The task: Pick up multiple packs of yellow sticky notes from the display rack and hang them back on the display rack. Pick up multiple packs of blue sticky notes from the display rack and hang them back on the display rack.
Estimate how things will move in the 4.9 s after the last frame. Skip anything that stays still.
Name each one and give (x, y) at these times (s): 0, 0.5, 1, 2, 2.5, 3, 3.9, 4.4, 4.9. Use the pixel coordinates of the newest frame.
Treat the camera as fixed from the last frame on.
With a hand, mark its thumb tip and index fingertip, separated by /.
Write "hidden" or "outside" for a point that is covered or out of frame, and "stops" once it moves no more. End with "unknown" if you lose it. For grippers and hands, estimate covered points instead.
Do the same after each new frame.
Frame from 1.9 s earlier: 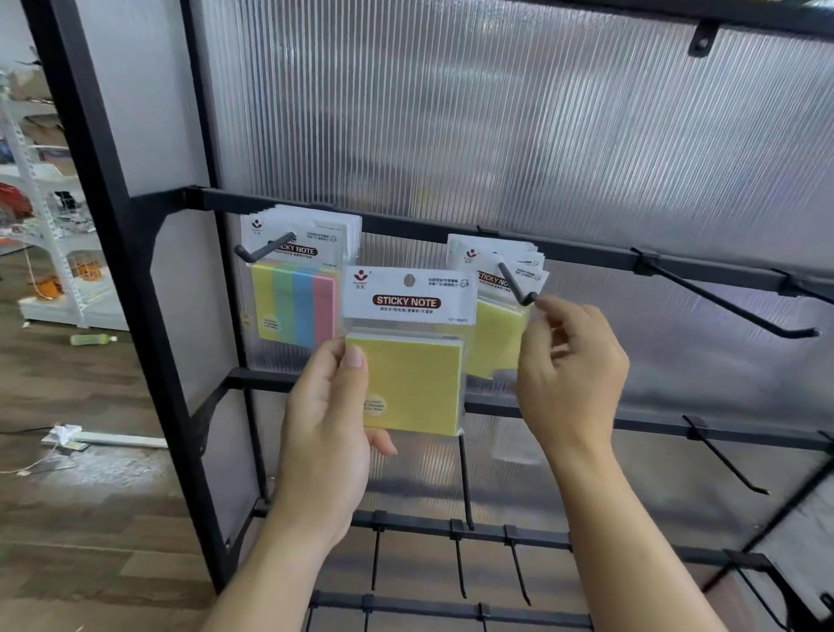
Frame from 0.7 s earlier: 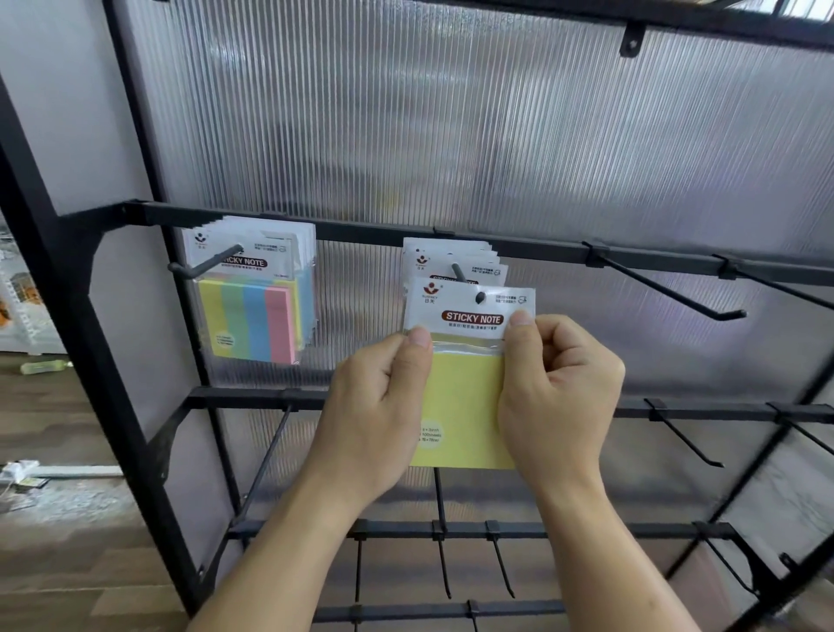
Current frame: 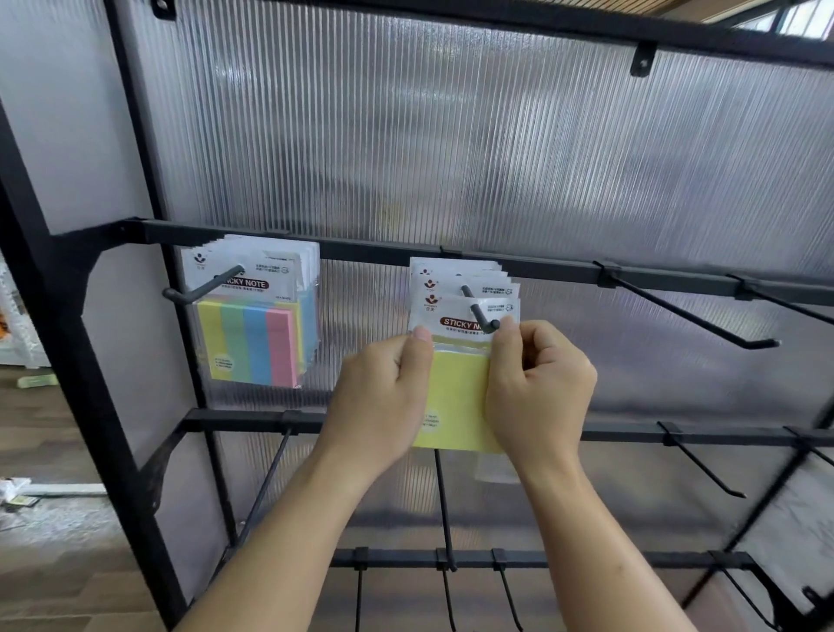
yellow sticky note pack: (461, 373) (454, 345) (460, 370) hidden hidden hidden hidden hidden hidden
left hand: (424, 322)/(406, 386) (424, 322)/(399, 374) (335, 605)/(302, 541) unknown
right hand: (510, 319)/(497, 358) (502, 317)/(501, 341) (403, 560)/(395, 497) unknown

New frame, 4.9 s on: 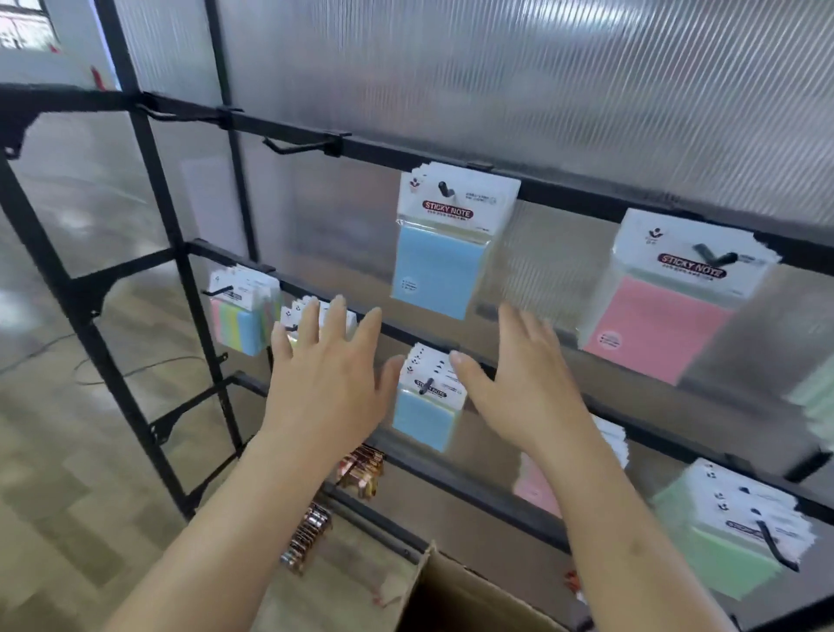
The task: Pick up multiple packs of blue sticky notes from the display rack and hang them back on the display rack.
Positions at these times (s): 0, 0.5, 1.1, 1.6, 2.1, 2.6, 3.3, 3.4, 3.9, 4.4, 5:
blue sticky note pack: (443, 250) (444, 243) (390, 232) (433, 442) outside hidden hidden hidden hidden hidden hidden
left hand: (399, 351)/(373, 312) (432, 285)/(429, 236) (359, 290)/(410, 226) (406, 459)/(477, 417) outside unknown
right hand: (454, 347)/(502, 292) (418, 286)/(463, 234) (371, 249)/(436, 242) (416, 454)/(463, 422) unknown

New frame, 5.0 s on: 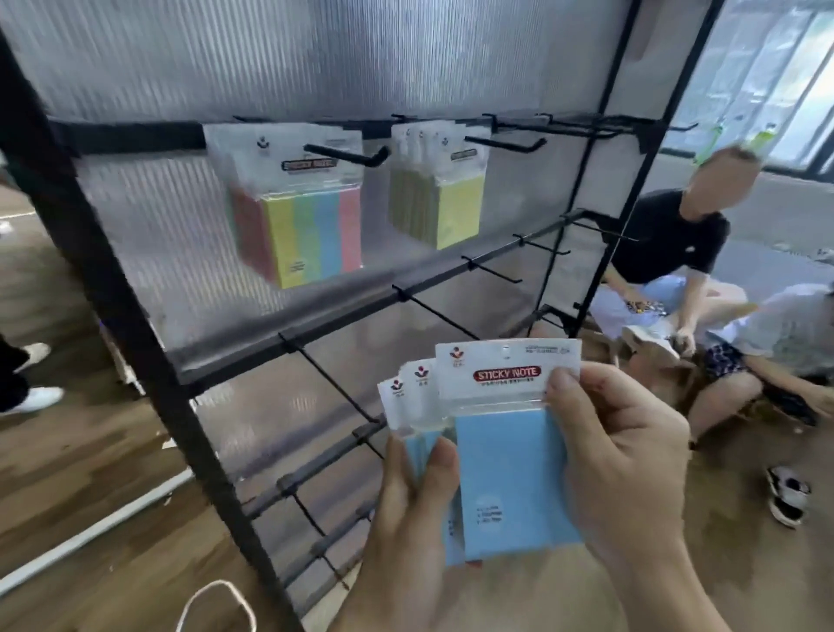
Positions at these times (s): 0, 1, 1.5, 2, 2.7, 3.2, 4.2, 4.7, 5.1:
blue sticky note pack: (513, 447) (651, 174) (689, 137) (616, 153) (621, 120) (621, 120) (621, 120) (621, 120) hidden
blue sticky note pack: hidden (573, 244) (574, 221) (576, 221) (583, 216) (601, 205) (624, 171) (558, 179) (519, 165)
left hand: (466, 440)/(453, 415) (568, 235)/(539, 230) (566, 219)/(524, 216) (566, 223)/(528, 214) (573, 218)/(542, 208) (573, 208)/(530, 223) (569, 220)/(533, 221) (562, 221)/(531, 221) (559, 220)/(529, 216)
right hand: (561, 372)/(535, 377) (631, 162)/(650, 140) (638, 142)/(651, 126) (582, 148)/(565, 137) (567, 160)/(565, 175) (599, 163)/(604, 179) (620, 142)/(636, 132) (564, 141)/(557, 139) (532, 136)/(525, 135)

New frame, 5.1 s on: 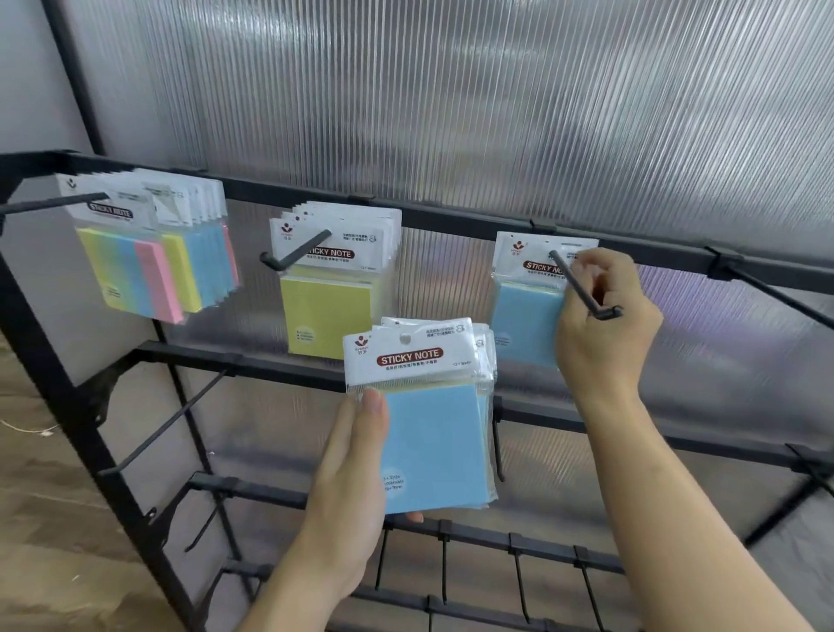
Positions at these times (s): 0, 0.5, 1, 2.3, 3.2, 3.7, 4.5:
blue sticky note pack: (420, 417) (451, 410) (511, 417) (554, 342) (570, 279) stops
blue sticky note pack: hidden hidden hidden (439, 398) (489, 409) (616, 391) (616, 400)
left hand: (372, 401)/(413, 375) (418, 375)/(444, 362) (431, 373)/(464, 364) (377, 378)/(416, 363) (443, 375)/(458, 356) (400, 371)/(437, 349) (398, 374)/(425, 355)
right hand: (580, 267)/(576, 262) (534, 347)/(526, 376) (588, 363)/(574, 363) (623, 313)/(597, 287) (514, 358)/(515, 376) (649, 339)/(727, 325) (658, 335)/(626, 309)

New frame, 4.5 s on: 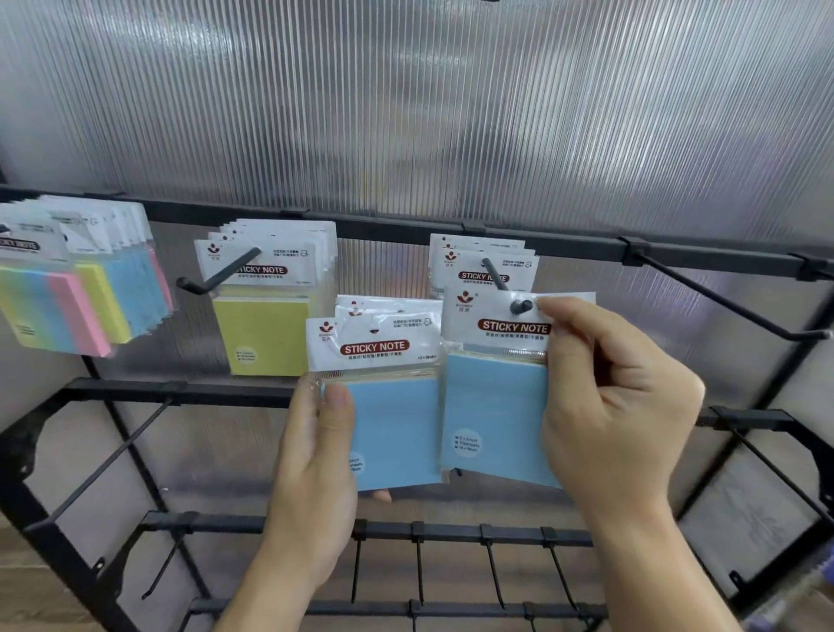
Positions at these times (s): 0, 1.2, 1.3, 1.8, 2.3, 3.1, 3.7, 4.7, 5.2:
blue sticky note pack: (508, 388) (464, 299) (469, 296) (469, 296) (469, 296) hidden hidden hidden hidden
blue sticky note pack: (380, 404) (364, 405) (365, 408) (392, 411) (477, 393) (489, 337) (475, 307) (479, 272) (479, 272)
blue sticky note pack: hidden hidden hidden hidden (358, 388) (352, 387) (366, 381) (486, 377) (510, 384)
left hand: (334, 385)/(363, 363) (316, 386)/(352, 358) (318, 387)/(354, 359) (355, 392)/(378, 353) (329, 388)/(370, 367) (300, 388)/(339, 372) (318, 375)/(355, 365) (338, 375)/(377, 366) (343, 380)/(375, 370)
right hand: (568, 323)/(537, 302) (514, 299)/(506, 271) (517, 310)/(505, 288) (439, 360)/(457, 367) (554, 340)/(588, 320) (545, 332)/(522, 285) (522, 311)/(507, 295) (556, 337)/(599, 318) (587, 353)/(565, 318)

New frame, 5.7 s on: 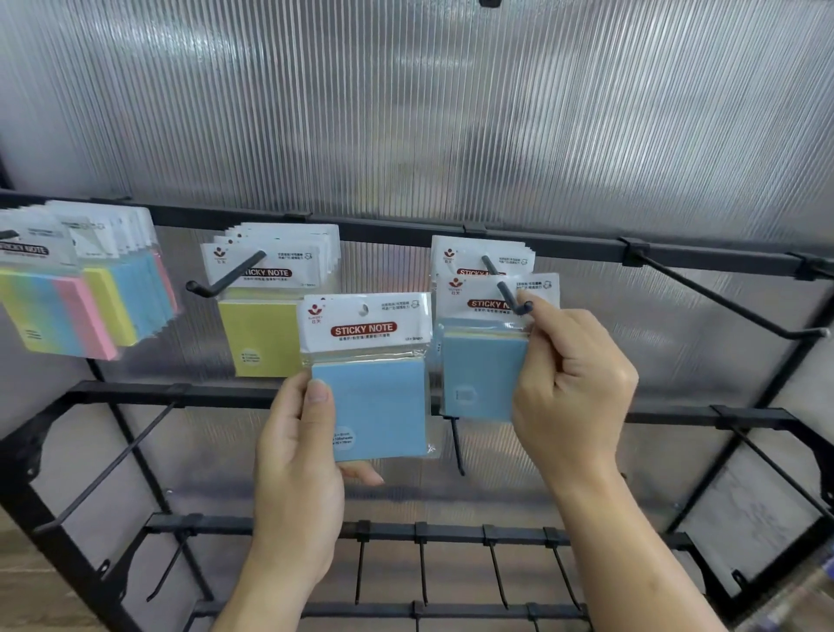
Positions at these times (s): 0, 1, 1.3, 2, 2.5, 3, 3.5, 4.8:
blue sticky note pack: (493, 347) (484, 274) (484, 274) hidden hidden hidden hidden hidden
blue sticky note pack: (369, 378) (443, 381) (496, 383) (492, 341) (485, 315) (498, 275) (498, 275) hidden
blue sticky note pack: hidden (362, 339) (380, 367) (364, 375) (383, 369) (462, 371) (523, 391) (485, 326)
left hand: (318, 382)/(352, 371) (382, 388)/(406, 372) (353, 375)/(383, 376) (315, 384)/(341, 378) (338, 359)/(367, 367) (414, 374)/(436, 367) (485, 362)/(493, 278) (414, 396)/(401, 326)
right hand: (550, 322)/(523, 296) (492, 337)/(490, 363) (558, 329)/(609, 305) (537, 309)/(519, 286) (515, 298)/(503, 270) (538, 337)/(514, 343) (585, 334)/(619, 307) (493, 397)/(488, 351)

